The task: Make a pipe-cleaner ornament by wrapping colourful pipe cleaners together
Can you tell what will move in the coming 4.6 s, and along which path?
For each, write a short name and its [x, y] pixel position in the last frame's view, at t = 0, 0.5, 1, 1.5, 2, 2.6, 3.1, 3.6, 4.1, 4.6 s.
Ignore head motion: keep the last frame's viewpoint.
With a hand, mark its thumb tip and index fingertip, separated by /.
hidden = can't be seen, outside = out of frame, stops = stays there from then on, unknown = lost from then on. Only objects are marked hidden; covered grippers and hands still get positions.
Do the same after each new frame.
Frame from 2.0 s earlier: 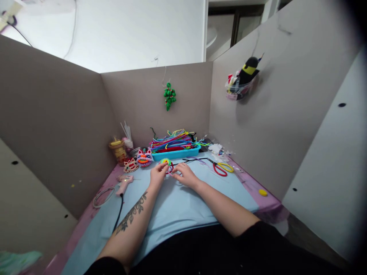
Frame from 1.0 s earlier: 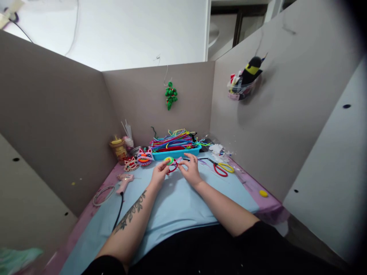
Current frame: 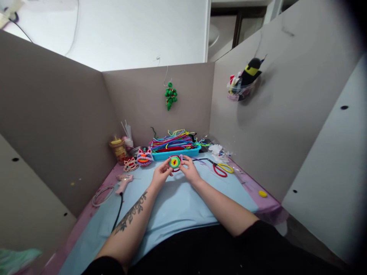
left hand: [174, 169]/[171, 158] [174, 169]/[174, 165] [174, 169]/[175, 165] [176, 170]/[176, 162] [175, 169]/[175, 165] [174, 169]/[173, 166] [171, 166]/[169, 164] stops

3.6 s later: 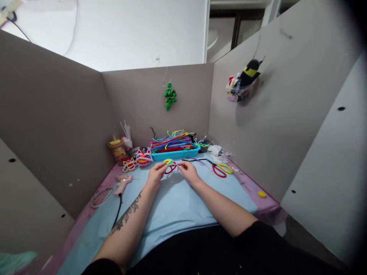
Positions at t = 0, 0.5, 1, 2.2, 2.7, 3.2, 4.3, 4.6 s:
left hand: [169, 166]/[167, 163] [168, 166]/[167, 163] [170, 166]/[168, 164] [175, 172]/[172, 165] [173, 171]/[172, 165] [172, 171]/[173, 166] [168, 166]/[170, 163] [168, 166]/[168, 162]
right hand: [180, 167]/[178, 165] [180, 169]/[178, 169] [179, 167]/[178, 168] [177, 169]/[177, 169] [177, 169]/[177, 168] [176, 171]/[172, 170] [171, 177]/[167, 179] [174, 175]/[168, 172]

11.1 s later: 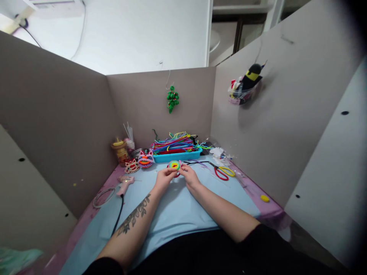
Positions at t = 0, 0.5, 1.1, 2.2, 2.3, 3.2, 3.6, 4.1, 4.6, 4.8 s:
left hand: [178, 172]/[177, 171] [174, 169]/[172, 166] [175, 170]/[174, 167] [177, 172]/[173, 169] [177, 172]/[173, 169] [174, 171]/[172, 166] [174, 169]/[173, 169] [179, 174]/[172, 165] [179, 174]/[172, 165] [175, 171]/[168, 164]

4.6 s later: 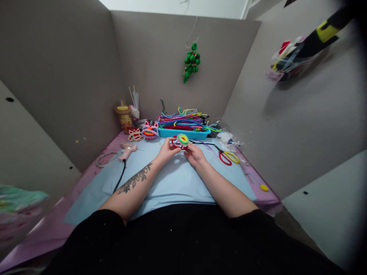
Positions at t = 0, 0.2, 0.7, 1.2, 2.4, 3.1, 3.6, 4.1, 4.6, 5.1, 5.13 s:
left hand: [182, 149]/[177, 140] [179, 147]/[172, 138] [182, 153]/[183, 140] [179, 152]/[186, 142] [179, 148]/[178, 144] [179, 148]/[180, 143] [181, 150]/[182, 149] [179, 149]/[180, 147] [181, 151]/[185, 151] [176, 144]/[174, 142] [176, 144]/[174, 142]
right hand: [187, 143]/[187, 144] [188, 142]/[188, 146] [183, 148]/[182, 150] [182, 148]/[181, 148] [181, 148]/[177, 145] [184, 144]/[183, 145] [183, 146]/[185, 146] [182, 145]/[183, 145] [183, 147]/[185, 146] [185, 145]/[183, 140] [185, 145]/[182, 140]

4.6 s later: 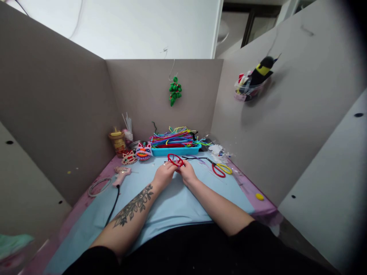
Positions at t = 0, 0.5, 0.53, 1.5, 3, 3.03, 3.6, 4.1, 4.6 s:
round multicoloured pipe-cleaner ornament: [175, 162] [171, 160] [171, 161] [173, 164] [172, 173] [172, 173] [173, 175] [171, 167] [174, 172]
left hand: [175, 170]/[179, 170] [170, 163]/[168, 161] [170, 163]/[168, 161] [173, 166]/[171, 164] [174, 168]/[173, 170] [174, 168]/[173, 170] [175, 171]/[172, 173] [172, 164]/[170, 167] [176, 172]/[174, 175]
right hand: [177, 165]/[179, 164] [178, 163]/[176, 158] [178, 163]/[175, 158] [176, 163]/[176, 167] [175, 166]/[174, 167] [175, 167]/[174, 167] [174, 170]/[175, 172] [176, 164]/[176, 164] [176, 167]/[176, 168]

